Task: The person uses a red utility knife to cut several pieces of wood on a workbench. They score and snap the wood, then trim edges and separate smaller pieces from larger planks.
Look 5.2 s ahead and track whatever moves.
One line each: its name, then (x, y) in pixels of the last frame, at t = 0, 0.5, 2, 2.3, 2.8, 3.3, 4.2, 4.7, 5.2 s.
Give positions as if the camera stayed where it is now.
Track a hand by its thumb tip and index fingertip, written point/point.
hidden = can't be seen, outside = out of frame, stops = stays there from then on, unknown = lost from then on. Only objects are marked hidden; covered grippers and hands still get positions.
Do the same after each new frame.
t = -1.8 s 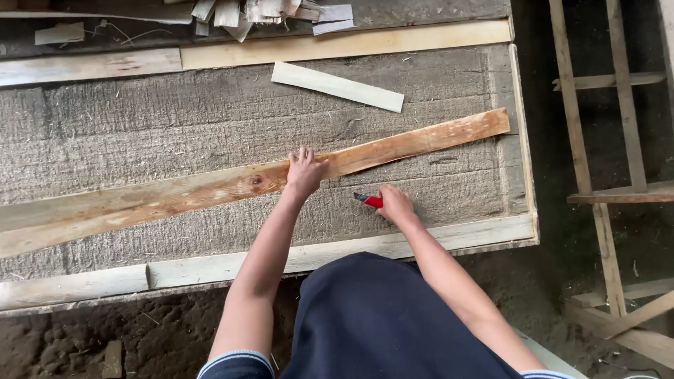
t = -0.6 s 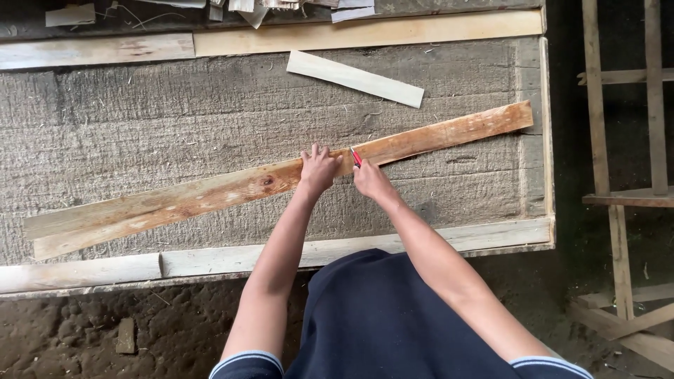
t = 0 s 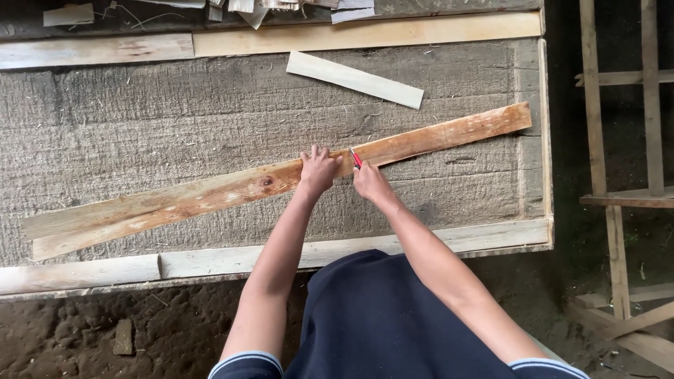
red utility knife: (357, 160) (356, 160) (366, 189) (372, 197) (381, 210) stops
long orange-brown wood strip with knot and split end: (279, 181) (280, 182) (290, 186) (294, 183) (324, 170) (356, 150) (230, 173) (234, 176) (236, 178)
shorter golden-orange wood strip: hidden hidden hidden hidden hidden hidden (459, 115) (470, 127) (454, 143)
left hand: (328, 174)/(339, 163) (329, 183)/(338, 163) (329, 181)/(338, 169) (328, 189)/(340, 165) (334, 185)/(353, 150) (351, 174)/(363, 133) (333, 163)/(347, 130) (341, 186)/(333, 153) (348, 193)/(342, 167)
right hand: (351, 173)/(359, 176) (352, 172)/(359, 175) (362, 205)/(367, 206) (369, 210)/(376, 206) (411, 152)/(402, 155) (430, 137)/(423, 137) (444, 176)/(436, 165) (440, 202)/(476, 189) (432, 218)/(464, 206)

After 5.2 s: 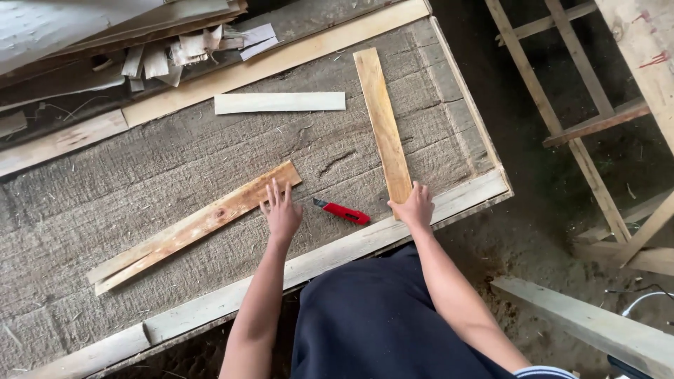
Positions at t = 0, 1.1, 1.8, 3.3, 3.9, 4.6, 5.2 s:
red utility knife: (343, 212) (343, 212) (343, 212) (343, 212) (343, 212) (344, 210) (353, 197)
shorter golden-orange wood strip: (383, 128) (452, 89) (451, 92) (455, 92) (456, 92) (459, 92) (456, 98)
left hand: (302, 204)/(289, 183) (365, 208)/(326, 186) (365, 207)/(319, 203) (362, 208)/(324, 209) (362, 208)/(324, 209) (361, 207)/(335, 212) (356, 211)/(352, 207)
right hand: (389, 202)/(414, 182) (474, 162)/(493, 139) (481, 161)/(503, 135) (487, 176)/(507, 161) (486, 175)/(508, 162) (489, 169)/(503, 155) (438, 189)/(437, 181)

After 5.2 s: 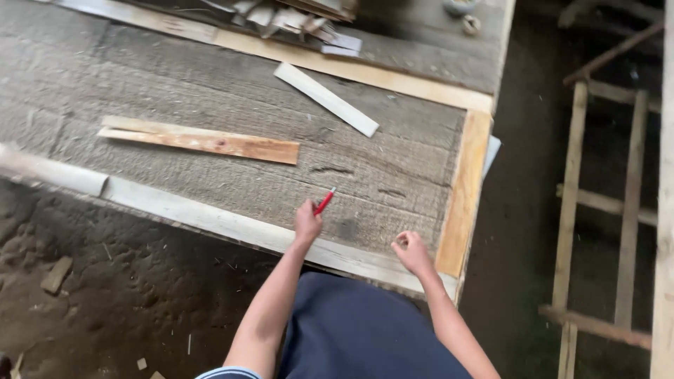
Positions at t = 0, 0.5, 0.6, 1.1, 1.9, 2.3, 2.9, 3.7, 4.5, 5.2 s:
red utility knife: (324, 203) (284, 204) (272, 205) (216, 199) (209, 166) (199, 121) (204, 57) (232, 109) (235, 113) (236, 116)
long orange-brown wood strip with knot and split end: (200, 140) (200, 140) (200, 140) (205, 138) (204, 141) (199, 89) (264, 14) (313, 1) outside outside
short pale wood strip: (326, 99) (326, 99) (326, 99) (326, 99) (326, 99) (326, 99) (326, 99) (326, 99) (334, 99) (375, 3)
left hand: (317, 214)/(316, 208) (290, 221)/(280, 212) (276, 220)/(268, 213) (215, 210)/(214, 211) (209, 173)/(216, 167) (209, 119)/(205, 116) (223, 64)/(211, 67) (238, 125)/(221, 114) (237, 123)/(225, 114) (238, 123)/(227, 116)
right hand: (392, 245)/(397, 239) (341, 219)/(342, 215) (326, 205)/(327, 200) (277, 173)/(280, 146) (267, 162)/(270, 136) (246, 148)/(263, 129) (241, 125)/(250, 121) (292, 75)/(296, 73) (307, 89)/(320, 68) outside

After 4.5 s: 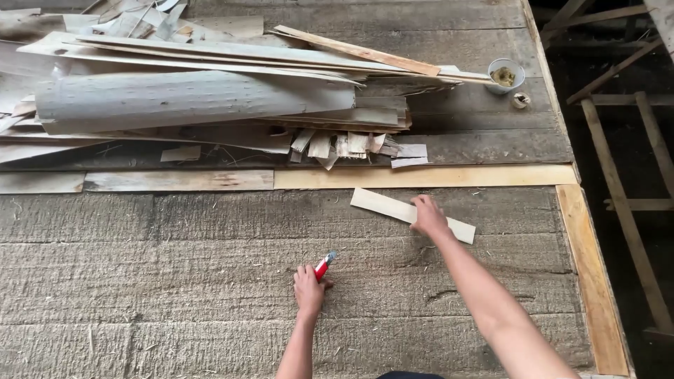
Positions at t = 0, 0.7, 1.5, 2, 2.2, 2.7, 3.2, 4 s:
red utility knife: (323, 266) (325, 269) (342, 286) (394, 350) (409, 353) (397, 378) (327, 343) (260, 190)
short pale wood strip: (413, 215) (431, 116) (431, 123) stops
left hand: (333, 280)/(314, 272) (333, 280)/(318, 274) (347, 295)/(347, 291) (395, 352)/(392, 341) (369, 370)/(371, 361) outside outside/(239, 373) (165, 297)/(151, 258)
right hand: (408, 230)/(410, 203) (431, 128)/(431, 106) (365, 303)/(365, 292) (386, 338)/(388, 328) (399, 347)/(398, 340) (380, 372)/(381, 377) (306, 327)/(313, 333) (247, 177)/(248, 170)

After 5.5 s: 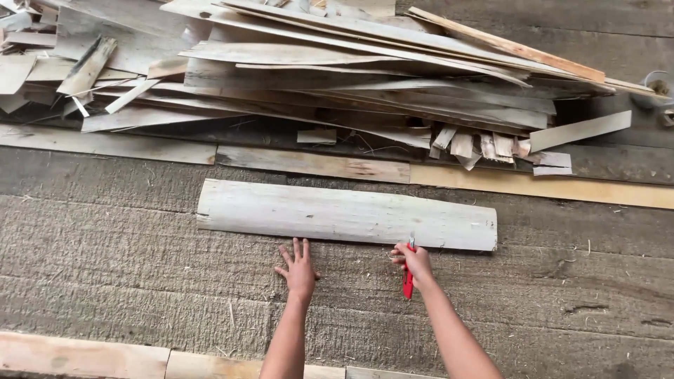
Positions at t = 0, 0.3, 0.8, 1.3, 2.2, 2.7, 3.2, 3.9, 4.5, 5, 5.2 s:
red utility knife: (409, 268) (402, 230) (399, 98) (424, 86) (429, 92) (411, 200) (403, 227) (489, 325) (557, 361) (572, 343) (557, 322)
curved whitish veneer sheet: (348, 215) (349, 215) (347, 213) (337, 212) (350, 211) (349, 213) (351, 228) (343, 216) stops
pale veneer sheet with knot hole: (348, 41) (348, 41) (348, 41) (358, 42) (380, 46) (299, 123) (315, 180) (384, 262) (448, 301) (458, 302) (458, 302)
left hand: (318, 280)/(305, 242) (321, 240)/(300, 224) (319, 218)/(300, 201) (317, 215)/(298, 197) (320, 217)/(300, 200) (320, 219)/(300, 201) (313, 229)/(309, 229) (352, 281)/(349, 286) (415, 314)/(405, 312) (467, 323)/(462, 318) (511, 325)/(512, 299)
right hand: (397, 247)/(396, 248) (396, 207)/(390, 210) (395, 63)/(395, 74) (435, 53)/(435, 67) (434, 60)/(437, 64) (420, 176)/(419, 184) (398, 201)/(405, 208) (486, 297)/(490, 299) (550, 333)/(548, 334) (559, 331)/(556, 327) (549, 320)/(546, 312)

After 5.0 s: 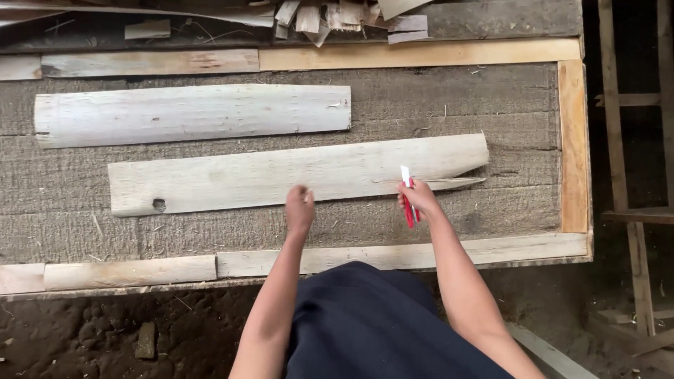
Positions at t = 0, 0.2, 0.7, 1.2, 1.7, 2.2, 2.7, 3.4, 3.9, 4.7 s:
red utility knife: (409, 197) (404, 183) (390, 155) (384, 152) (401, 215) (416, 144) (423, 25) (420, 14) (426, 134) (394, 210)
short pale wood strip: (402, 6) (402, 6) (402, 6) (402, 6) (402, 6) (402, 6) (402, 6) outside (432, 84) (366, 173)
left hand: (311, 192)/(309, 190) (351, 188)/(350, 165) (356, 193)/(360, 164) (357, 194)/(361, 164) (357, 193)/(360, 163) (359, 193)/(349, 153) (358, 184)/(349, 144) (355, 178)/(348, 140) (359, 188)/(350, 147) (367, 194)/(358, 179)
right hand: (396, 187)/(399, 186) (395, 182)/(397, 176) (386, 163)/(392, 164) (381, 159)/(386, 160) (395, 224)/(400, 229) (408, 145)/(411, 142) (412, 13)/(414, 11) outside/(418, 2) (412, 124)/(420, 121) (379, 209)/(382, 200)

